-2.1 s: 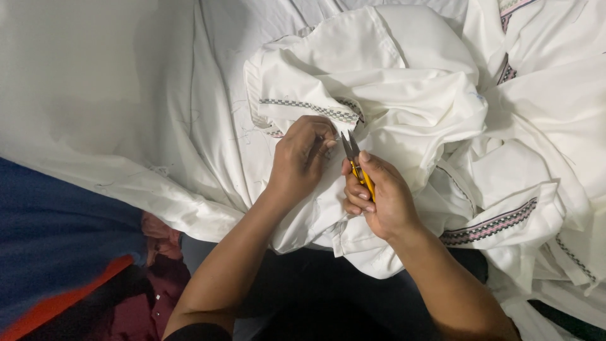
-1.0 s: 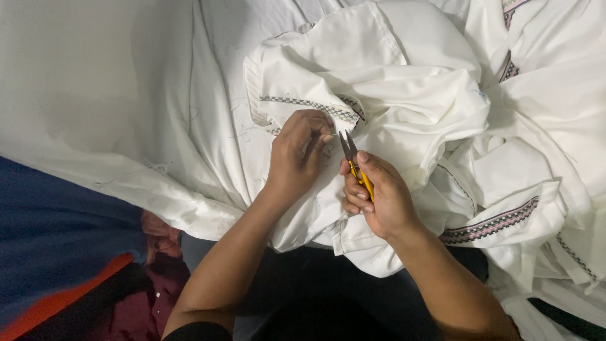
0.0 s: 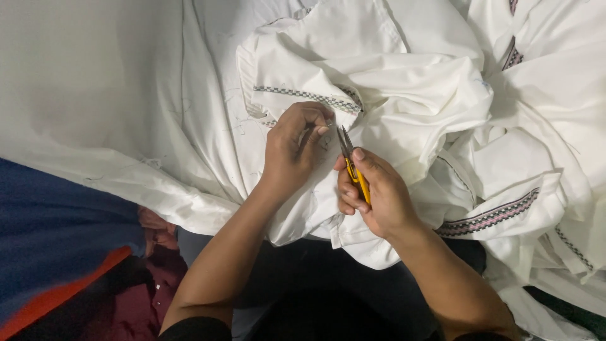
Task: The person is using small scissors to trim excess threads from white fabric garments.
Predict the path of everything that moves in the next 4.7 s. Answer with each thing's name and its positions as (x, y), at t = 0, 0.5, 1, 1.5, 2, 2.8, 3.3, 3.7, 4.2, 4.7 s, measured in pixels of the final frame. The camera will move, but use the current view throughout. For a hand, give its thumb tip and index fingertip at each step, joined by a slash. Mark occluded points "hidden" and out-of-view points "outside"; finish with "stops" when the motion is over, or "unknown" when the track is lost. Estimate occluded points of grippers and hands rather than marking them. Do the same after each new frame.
yellow-handled thread snips: (351, 163) (354, 154) (354, 153) (356, 155) (358, 155) (382, 140) (381, 144) (373, 146) (381, 141) (375, 145)
left hand: (326, 123)/(325, 130) (330, 126)/(328, 131) (330, 127)/(328, 132) (334, 128)/(331, 133) (331, 129)/(326, 135) (351, 121)/(350, 125) (345, 140)/(345, 143) (344, 138)/(343, 140) stops
right hand: (358, 151)/(336, 163) (363, 142)/(339, 158) (363, 141)/(340, 159) (364, 143)/(342, 158) (365, 141)/(345, 156) (394, 129)/(365, 137) (353, 146)/(355, 143) (348, 148)/(354, 146) (359, 140)/(360, 145) (355, 142)/(354, 145)

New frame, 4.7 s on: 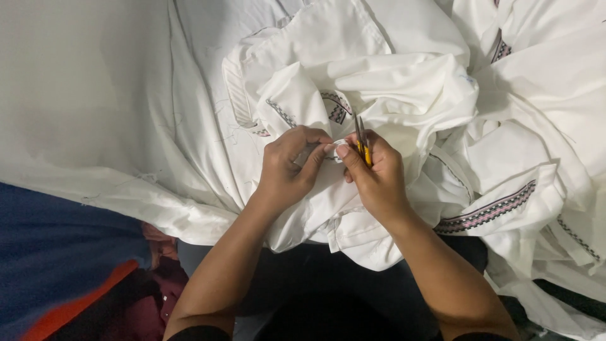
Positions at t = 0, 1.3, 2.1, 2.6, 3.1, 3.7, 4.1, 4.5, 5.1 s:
yellow-handled thread snips: (364, 148) (392, 133) (393, 131) (400, 131) (348, 160) (342, 159) stops
left hand: (328, 142)/(331, 142) outside (319, 123)/(319, 124) (322, 135)/(323, 136) (324, 130)/(324, 131) (320, 126)/(320, 128) (317, 124)/(318, 127) (319, 126)/(320, 130) (317, 120)/(317, 124)
right hand: (343, 146)/(344, 149) (370, 131)/(370, 135) (371, 130)/(372, 133) (377, 129)/(376, 128) (358, 152)/(331, 161) (350, 146)/(329, 163) (349, 147)/(329, 166) stops

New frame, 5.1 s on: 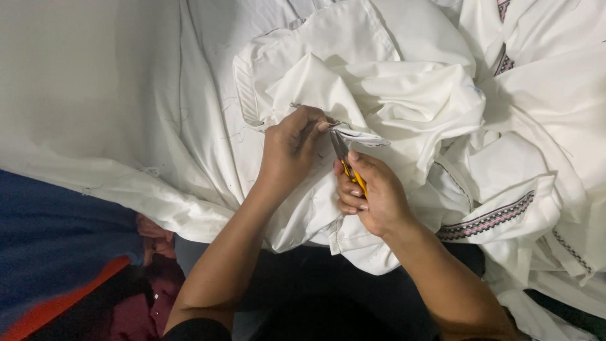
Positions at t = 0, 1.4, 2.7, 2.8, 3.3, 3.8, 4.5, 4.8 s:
left hand: (327, 122)/(326, 125) (331, 127)/(331, 130) (338, 133)/(337, 135) (337, 132)/(337, 136) (339, 134)/(338, 134) (336, 136)/(339, 133) (336, 134)/(337, 132) (335, 130)/(334, 132)

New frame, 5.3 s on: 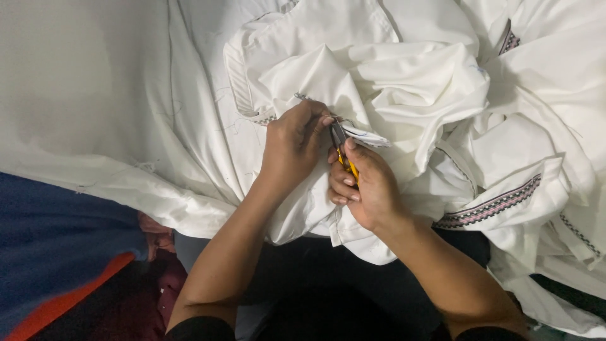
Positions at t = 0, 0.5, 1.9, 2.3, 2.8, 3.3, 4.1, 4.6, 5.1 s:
yellow-handled thread snips: (344, 154) (343, 155) (434, 118) (366, 149) (367, 152) (407, 138) (380, 127) (380, 139) (387, 130)
left hand: (330, 116)/(328, 120) (330, 117)/(326, 121) (343, 140)/(338, 132) (342, 141)/(339, 127) (339, 138)/(340, 126) (339, 135)/(344, 111) (343, 151)/(345, 133) (341, 135)/(340, 126) (352, 137)/(330, 98)
right hand: (351, 139)/(330, 157) (348, 141)/(330, 158) (446, 120)/(412, 121) (363, 155)/(369, 154) (368, 156)/(372, 151) (387, 151)/(396, 164) (370, 133)/(373, 133) (365, 138)/(364, 141) (366, 132)/(365, 134)

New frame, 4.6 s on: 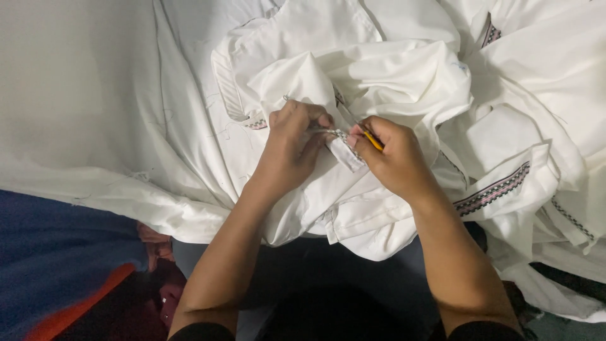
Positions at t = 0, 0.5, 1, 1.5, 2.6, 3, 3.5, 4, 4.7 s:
yellow-handled thread snips: (367, 135) (374, 127) (358, 138) (352, 135) (353, 137) (351, 135) (360, 136) (353, 134) (359, 138)
left hand: (329, 134)/(327, 125) (339, 135)/(315, 98) (319, 122)/(310, 97) (317, 125)/(311, 98) (317, 123)/(311, 99) (320, 124)/(314, 100) (319, 124)/(313, 100) (323, 126)/(317, 102) (318, 117)/(307, 109)
right hand: (353, 136)/(352, 138) (353, 130)/(353, 131) (341, 146)/(353, 128) (339, 144)/(351, 126) (337, 142)/(350, 126) (336, 140)/(349, 123) (343, 136)/(357, 121) (342, 138)/(352, 123) (348, 141)/(357, 123)

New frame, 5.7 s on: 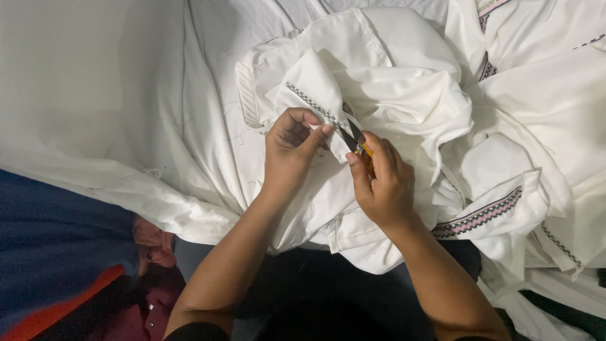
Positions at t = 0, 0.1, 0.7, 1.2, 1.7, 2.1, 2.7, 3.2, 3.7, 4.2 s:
yellow-handled thread snips: (363, 149) (363, 149) (359, 149) (356, 149) (357, 153) (354, 149) (351, 150) stops
left hand: (332, 125)/(320, 123) (328, 123)/(319, 120) (327, 124)/(317, 119) (327, 130)/(317, 118) (323, 128)/(316, 115) stops
right hand: (351, 154)/(361, 135) (351, 154)/(363, 133) (347, 153)/(359, 133) (345, 154)/(355, 131) (349, 159)/(355, 134) (345, 155)/(353, 128) (341, 157)/(352, 137) stops

